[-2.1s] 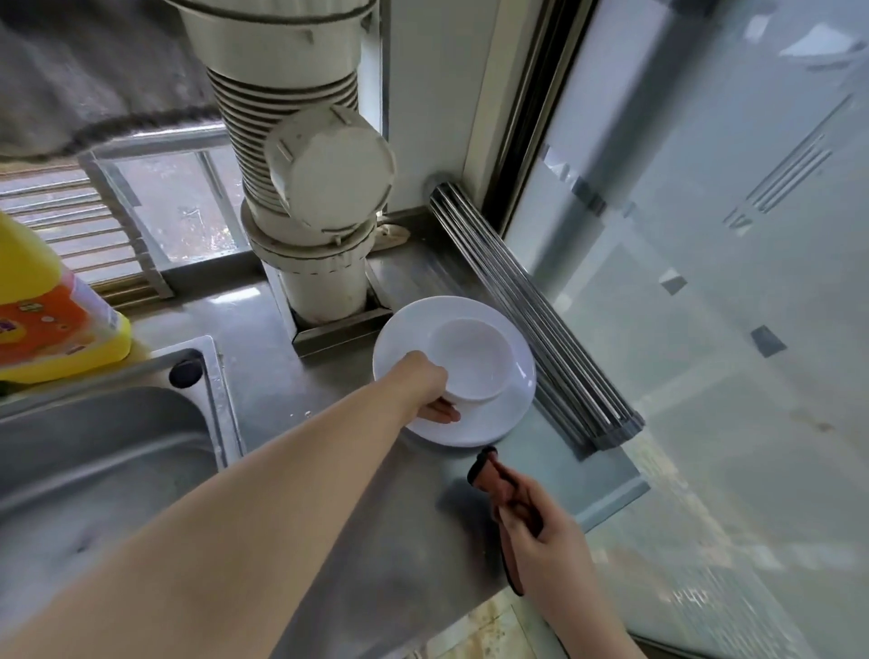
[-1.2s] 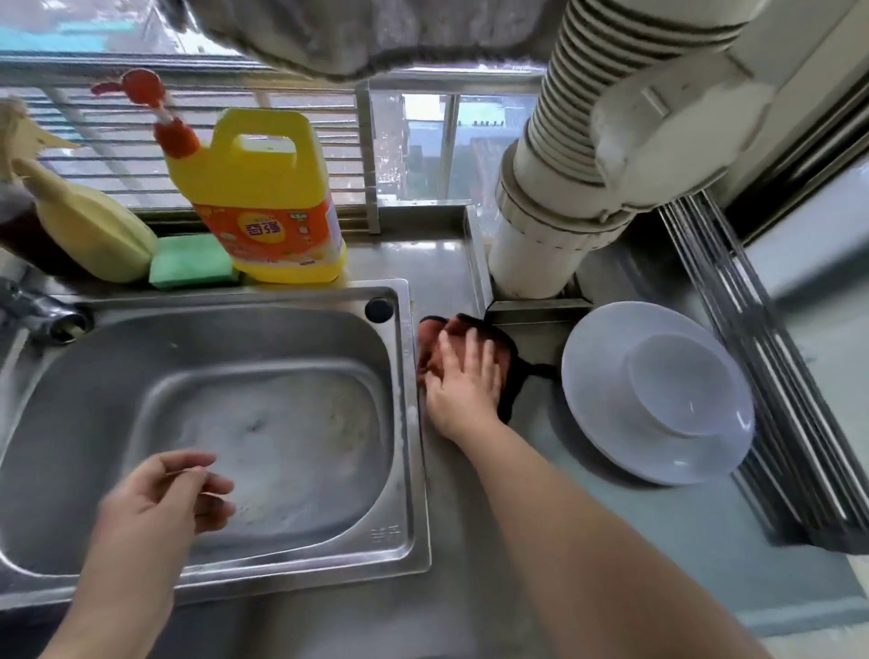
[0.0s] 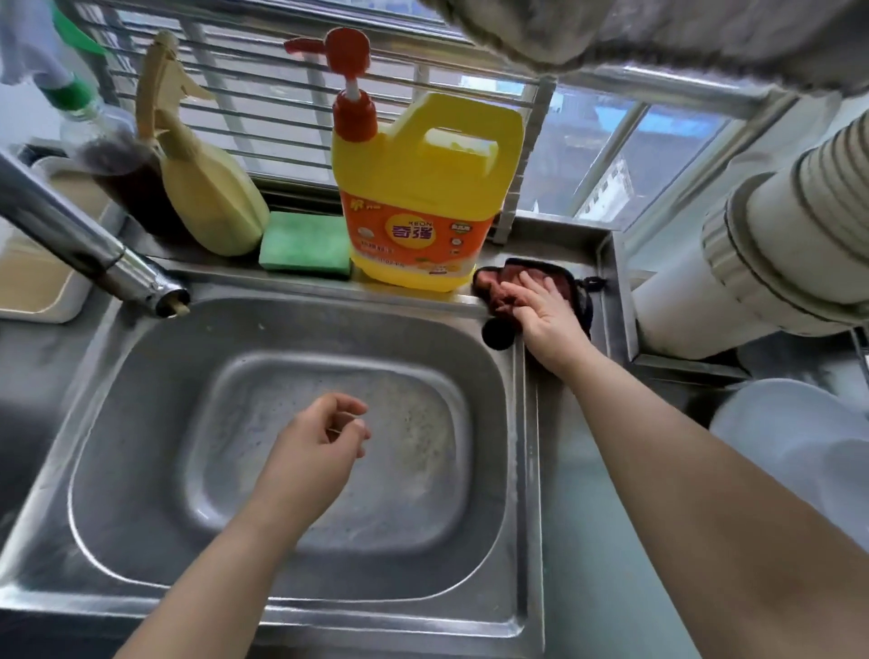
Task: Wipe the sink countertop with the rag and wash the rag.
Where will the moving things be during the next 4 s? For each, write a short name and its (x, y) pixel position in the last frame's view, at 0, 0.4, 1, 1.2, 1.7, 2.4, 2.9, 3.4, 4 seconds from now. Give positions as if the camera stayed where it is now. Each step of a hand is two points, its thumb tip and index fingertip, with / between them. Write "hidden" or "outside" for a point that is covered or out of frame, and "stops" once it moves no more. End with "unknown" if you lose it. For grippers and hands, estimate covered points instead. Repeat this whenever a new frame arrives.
reddish-brown rag with black trim: (536, 294) (586, 549) (540, 625) (322, 616) (225, 604) (64, 417) (383, 616) (522, 424) (418, 325)
left hand: (353, 422)/(366, 415) (341, 474)/(349, 469) (214, 485)/(230, 480) (100, 481)/(107, 480) outside outside (186, 451)/(198, 448) (332, 451)/(345, 451) (261, 434)/(272, 428)
right hand: (515, 303)/(502, 278) (552, 589)/(549, 518) (491, 648)/(510, 591) (263, 634)/(295, 592) outside/(191, 606) (45, 467)/(69, 396) outside/(350, 618) (490, 467)/(479, 433) (420, 359)/(422, 309)

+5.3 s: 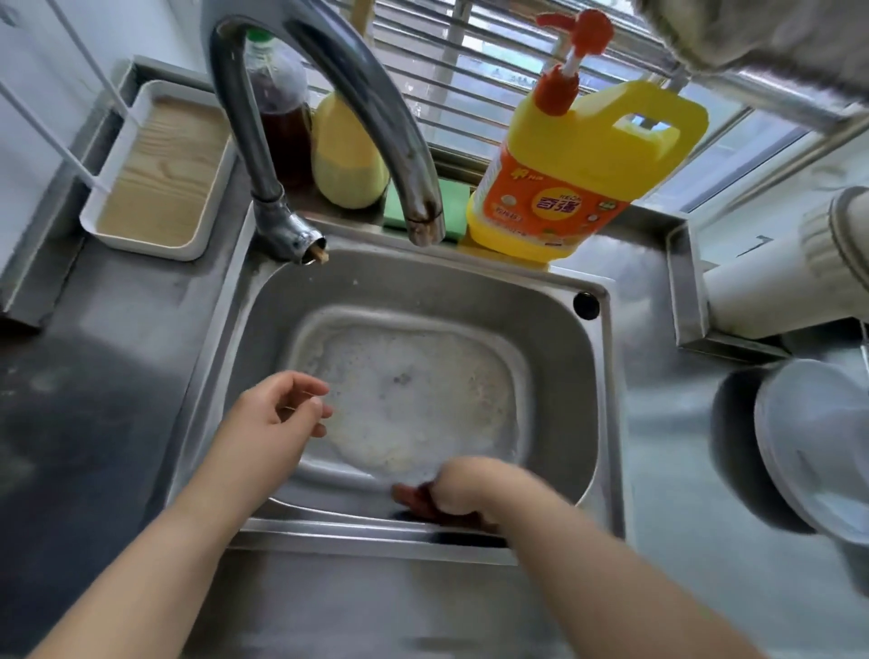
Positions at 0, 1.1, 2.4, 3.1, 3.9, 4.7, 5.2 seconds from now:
reddish-brown rag with black trim: (437, 504) (356, 273) (515, 434) (320, 334) (343, 413) (472, 439) (449, 446)
left hand: (310, 403)/(327, 397) (211, 377)/(227, 366) (326, 412)/(341, 403) (262, 395)/(278, 385) (289, 417)/(303, 406) (326, 415)/(338, 405) (344, 414)/(351, 402)
right hand: (389, 490)/(434, 502) (356, 283)/(353, 285) (493, 444)/(492, 430) (302, 349)/(305, 331) (350, 459)/(341, 453) (462, 432)/(459, 424) (450, 457)/(444, 455)

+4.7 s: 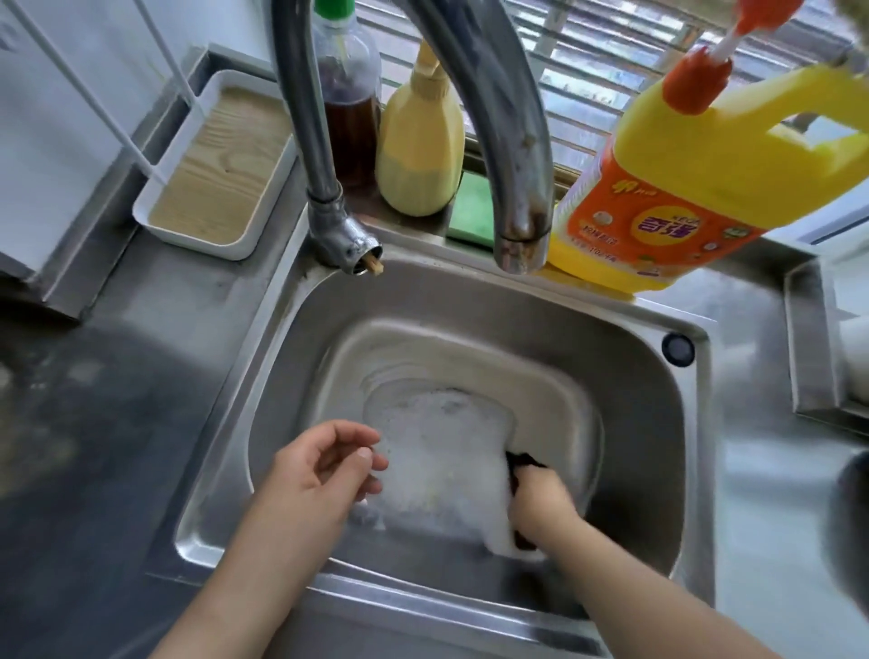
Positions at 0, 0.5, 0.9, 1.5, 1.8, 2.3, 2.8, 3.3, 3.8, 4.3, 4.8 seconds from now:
reddish-brown rag with black trim: (523, 489) (496, 497) (526, 486) (526, 486) (526, 486) (526, 486) (526, 486) (515, 524) (517, 473) (486, 469) (467, 455)
left hand: (361, 452)/(377, 443) (381, 451)/(391, 439) (380, 457)/(385, 451) (356, 464)/(368, 452) (352, 465)/(367, 452) (348, 468)/(363, 455) (362, 439)/(376, 436) (362, 461)/(377, 456) (394, 461)/(402, 451) (486, 449)/(469, 434) (425, 471)/(452, 448)
right hand: (510, 477)/(506, 465) (494, 506)/(487, 501) (463, 420)/(452, 385) (457, 452)/(445, 444) (458, 453)/(449, 427) (452, 457)/(446, 443) (514, 472)/(509, 476) (517, 525)/(519, 519) (511, 478)/(493, 439) (488, 492)/(479, 414) (450, 438)/(438, 410)

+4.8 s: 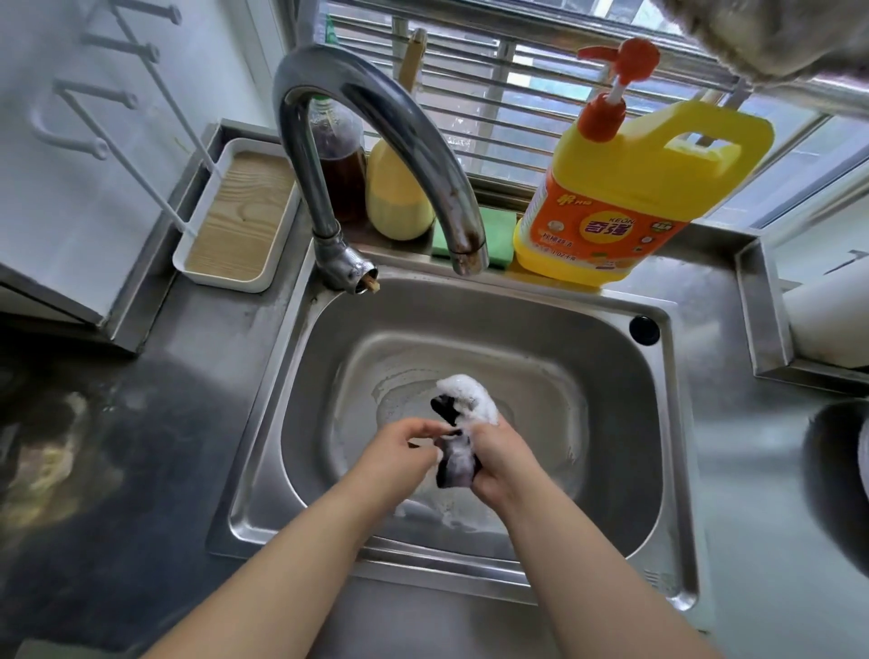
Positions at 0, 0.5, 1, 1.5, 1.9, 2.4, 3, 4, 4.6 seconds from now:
reddish-brown rag with black trim: (462, 432) (475, 428) (487, 460) (522, 478) (508, 480) (508, 455) (442, 372) (408, 363) (480, 396)
left hand: (431, 453)/(452, 432) (392, 448)/(404, 442) (369, 263)/(392, 292) (364, 266)/(390, 286) (376, 278)/(373, 286) (378, 280)/(367, 296) (434, 386)/(443, 379) (402, 361)/(408, 339) (485, 378)/(501, 362)
right hand: (450, 425)/(437, 402) (468, 413)/(458, 409) (473, 432)/(473, 441) (509, 448)/(511, 458) (496, 451)/(498, 463) (496, 426)/(501, 430) (444, 362)/(449, 346) (428, 328)/(424, 333) (500, 409)/(487, 373)

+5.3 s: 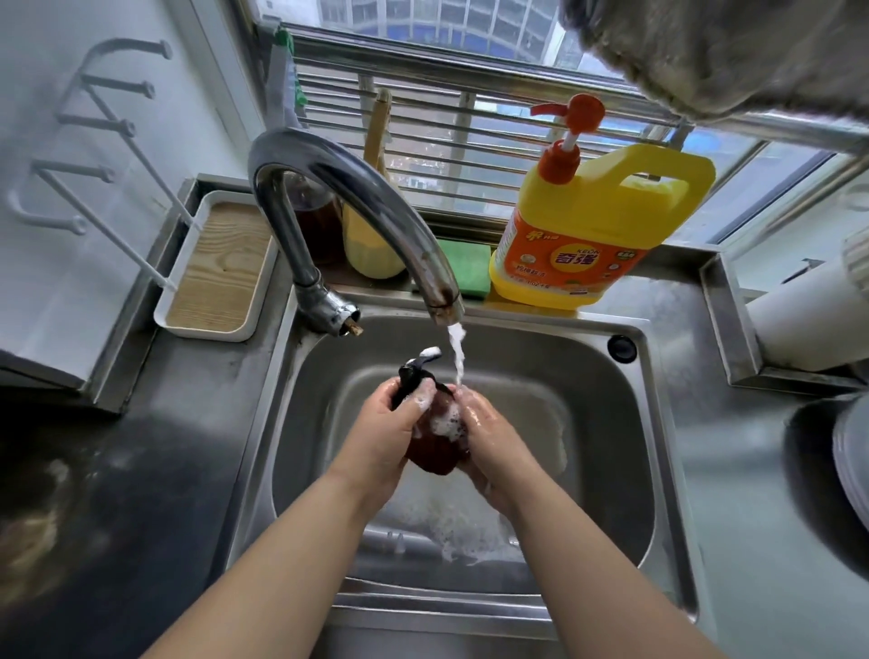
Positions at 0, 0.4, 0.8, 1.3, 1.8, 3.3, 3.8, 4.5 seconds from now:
reddish-brown rag with black trim: (433, 425) (415, 435) (431, 446) (442, 386) (440, 419) (448, 399) (434, 409) (435, 389)
left hand: (431, 386)/(444, 383) (409, 396)/(445, 412) (452, 375)/(463, 395) (422, 360)/(428, 340) (459, 365)/(468, 377) (432, 354)/(445, 360) (409, 371)/(450, 414) (407, 348)/(415, 357)
right hand: (451, 388)/(432, 387) (422, 379)/(425, 403) (431, 361)/(434, 402) (455, 390)/(455, 380) (430, 357)/(445, 388) (470, 365)/(453, 374) (452, 363)/(443, 398) (460, 371)/(436, 382)

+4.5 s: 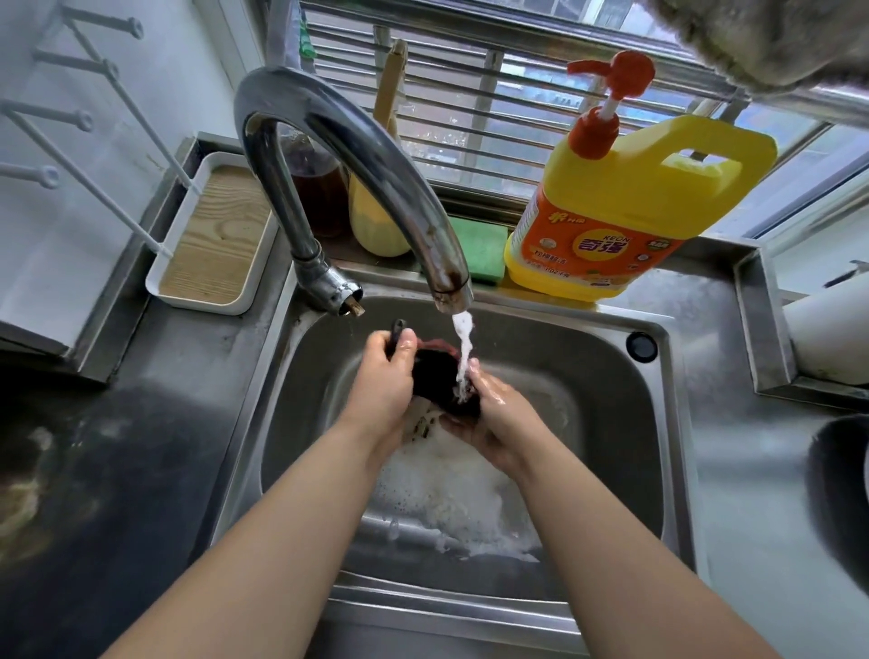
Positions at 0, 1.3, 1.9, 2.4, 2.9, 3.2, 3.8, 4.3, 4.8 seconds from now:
reddish-brown rag with black trim: (439, 378) (437, 381) (441, 411) (456, 387) (470, 424) (411, 474) (344, 460) (345, 454) (353, 462)
left hand: (410, 332)/(419, 342) (417, 356)/(422, 336) (461, 337)/(476, 364) (434, 344)/(424, 331) (432, 413)/(452, 421) (439, 443)/(431, 443) (365, 437)/(370, 450) (365, 430)/(366, 432) (371, 437)/(378, 445)
right hand: (467, 360)/(440, 370) (446, 373)/(443, 364) (448, 327)/(435, 365) (453, 352)/(429, 368) (468, 376)/(453, 401) (428, 439)/(398, 459) (409, 471)/(406, 467) (441, 445)/(452, 413) (435, 447)/(458, 417)

